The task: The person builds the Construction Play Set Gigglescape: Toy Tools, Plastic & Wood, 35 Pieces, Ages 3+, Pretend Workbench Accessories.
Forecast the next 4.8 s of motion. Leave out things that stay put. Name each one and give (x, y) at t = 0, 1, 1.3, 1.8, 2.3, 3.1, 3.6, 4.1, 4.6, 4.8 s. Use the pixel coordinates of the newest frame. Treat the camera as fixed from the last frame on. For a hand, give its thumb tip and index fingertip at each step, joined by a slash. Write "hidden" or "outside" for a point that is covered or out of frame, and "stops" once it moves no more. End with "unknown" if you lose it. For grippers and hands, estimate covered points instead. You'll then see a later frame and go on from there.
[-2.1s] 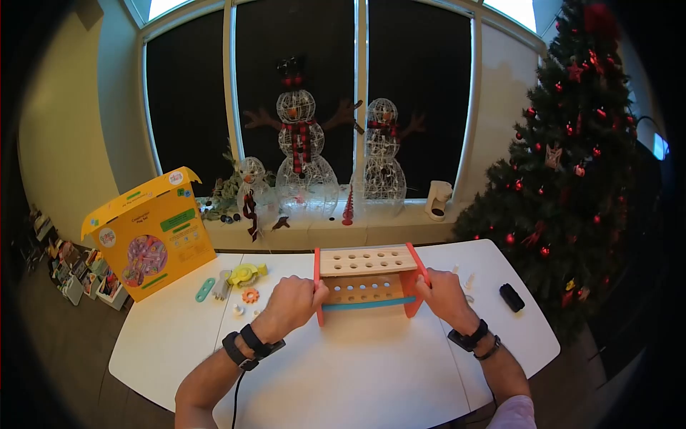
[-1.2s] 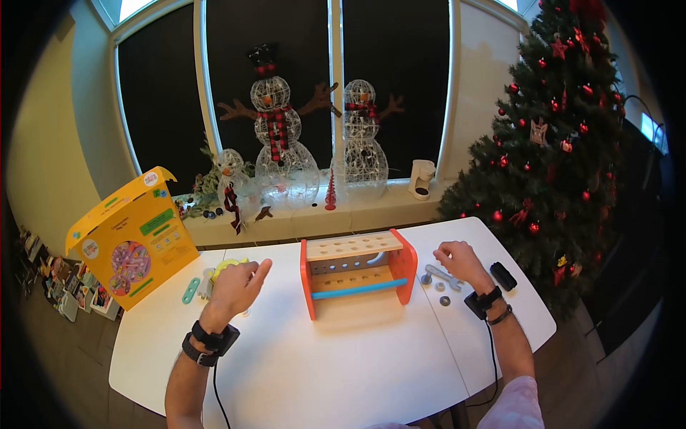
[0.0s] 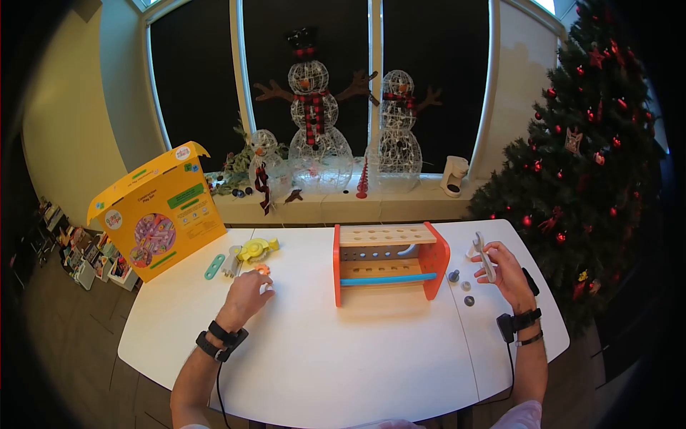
gray toy wrench: (485, 257) (369, 319) (370, 318) (365, 318) (367, 323) (377, 320) (374, 318) (370, 306) (361, 296) (362, 296)
white toy nut: hidden (346, 323) (345, 321) (349, 303) (352, 301) (362, 300) (361, 299) (359, 286) hidden hidden
white toy bolt: (247, 288) (247, 288) (247, 288) (247, 288) (247, 288) (247, 288) (247, 288) (256, 279) (324, 267) (330, 264)
left hand: (272, 290)/(269, 285) (341, 325)/(344, 318) (343, 325)/(344, 314) (332, 301)/(338, 295) (323, 293)/(327, 275) (331, 303)/(331, 270) (248, 292)/(236, 271) (264, 283)/(255, 278) (326, 272)/(321, 264) (333, 271)/(333, 258)
right hand: (489, 250)/(485, 246) (385, 322)/(377, 308) (383, 323)/(373, 308) (376, 334)/(364, 317) (376, 335)/(362, 326) (384, 331)/(374, 323) (380, 329)/(371, 321) (372, 312)/(370, 302) (357, 289)/(353, 286) (360, 287)/(355, 284)

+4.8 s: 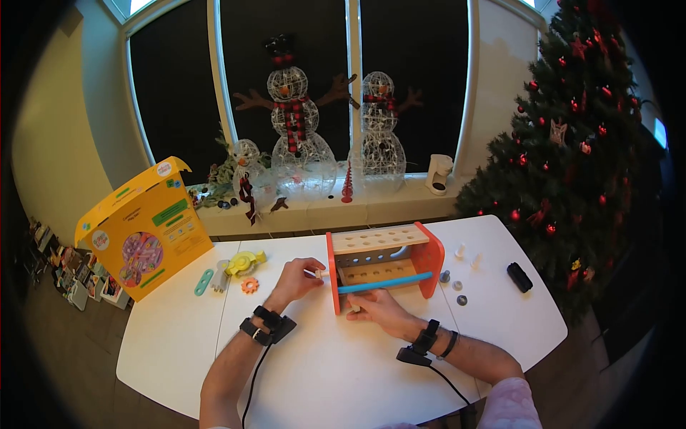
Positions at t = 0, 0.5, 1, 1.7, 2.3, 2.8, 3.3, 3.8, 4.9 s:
left hand: (322, 280)/(321, 267) (326, 277)/(325, 262) (325, 272)/(326, 263) (321, 270)/(326, 259) (322, 273)/(321, 265) (320, 268)/(322, 263) stops

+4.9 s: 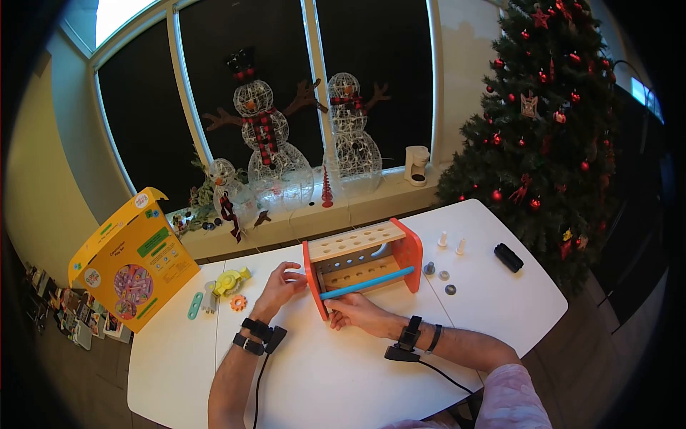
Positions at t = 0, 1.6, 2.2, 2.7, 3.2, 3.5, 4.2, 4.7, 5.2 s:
gray toy wrench: (328, 308) (326, 308) (326, 307) (327, 307) (326, 307) (326, 307) (355, 327) (439, 260) (424, 240)
left hand: (305, 275)/(302, 265) (307, 281)/(305, 267) (305, 280)/(305, 264) (307, 280)/(304, 267) (308, 281)/(310, 277) (307, 279)/(308, 275) (297, 276)/(294, 265) (289, 277)/(284, 262) (307, 285)/(306, 259)

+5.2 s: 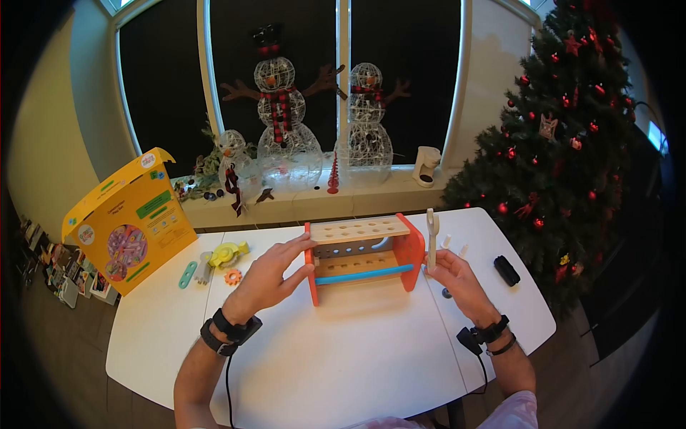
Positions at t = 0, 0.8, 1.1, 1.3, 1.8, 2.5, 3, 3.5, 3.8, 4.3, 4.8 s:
wooden toy workbench with red sides: (362, 256) (345, 262) stops
gray toy wrench: (432, 239) (362, 308) (344, 301) (337, 303) (345, 336) (353, 344) (352, 343) (354, 345) (354, 344) (352, 340) (349, 335)
dark gray toy nut: (446, 293) (446, 293) (446, 293) (446, 293) (446, 291) (379, 317) (373, 319) (374, 321) (371, 318) (365, 314) (361, 310)
left hand: (310, 267)/(313, 241) (357, 331)/(371, 310) (346, 322)/(348, 314) (330, 321)/(329, 322) (339, 348)/(339, 348) (348, 355)/(354, 357) (348, 355)/(354, 353) (352, 357)/(360, 352) (352, 358)/(359, 348) (348, 354)/(356, 342) (346, 350)/(352, 339)
right hand: (431, 265)/(424, 256) (370, 339)/(350, 327) (404, 315)/(395, 305) (447, 290)/(444, 283) (448, 293)/(444, 288) (382, 328)/(382, 318) (378, 330)/(378, 320) (376, 334)/(371, 308) (380, 327)/(376, 298) (438, 255)/(438, 245) (426, 265)/(428, 260)

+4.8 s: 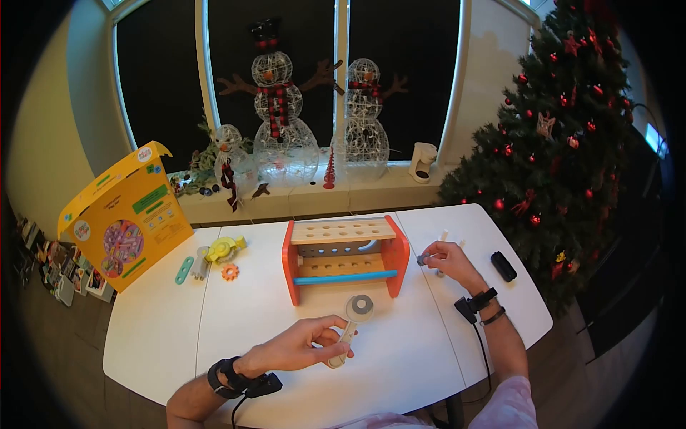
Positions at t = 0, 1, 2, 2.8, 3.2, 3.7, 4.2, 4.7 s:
gray toy wrench: (349, 330) (366, 290) (368, 277) (368, 271) (369, 270) (367, 262) (363, 257) (362, 254)
dark gray toy nut: (361, 305) (372, 266) (370, 253) (368, 249) (368, 249) (364, 243) hidden hidden
dark gray toy bolt: (422, 260) (425, 243) (416, 230) (400, 234) (394, 217) (375, 207) (359, 215) (355, 221)
left hand: (347, 345)/(352, 334) (370, 300)/(376, 290) (370, 287)/(375, 280) (371, 281)/(376, 275) (373, 279)/(378, 274) (369, 267)/(375, 264) (365, 255)/(371, 252) (362, 246)/(370, 240)
right hand: (424, 260)/(426, 255) (427, 245)/(420, 231) (424, 235)/(414, 216) (407, 242)/(402, 219) (406, 221)/(402, 207) (386, 207)/(381, 195) (364, 211)/(359, 203) (357, 217)/(352, 211)

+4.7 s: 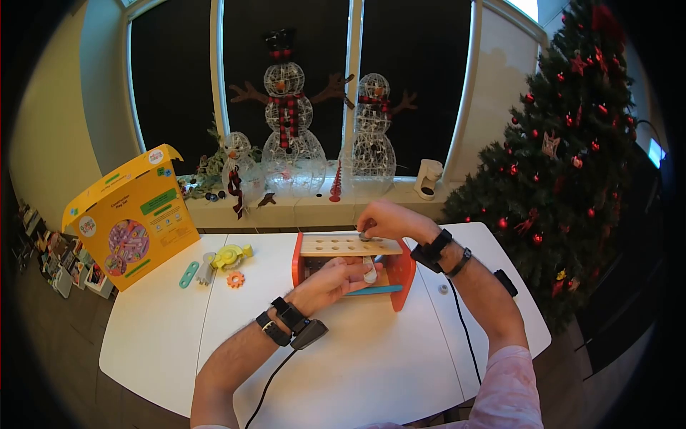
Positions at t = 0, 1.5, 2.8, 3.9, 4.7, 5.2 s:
gray toy wrench: (369, 268) (368, 269) (370, 269) (369, 268) (368, 291) (391, 345)
left hand: (370, 261)/(377, 255) (368, 263)/(376, 261) (370, 262)/(377, 256) (371, 263)/(376, 259) (365, 298)/(375, 298) (374, 361)/(387, 359)
right hand: (365, 232)/(360, 226) (364, 234)/(365, 229) (358, 229)/(372, 230) (360, 236)/(374, 236) (374, 247)/(390, 248) (391, 362)/(390, 342)

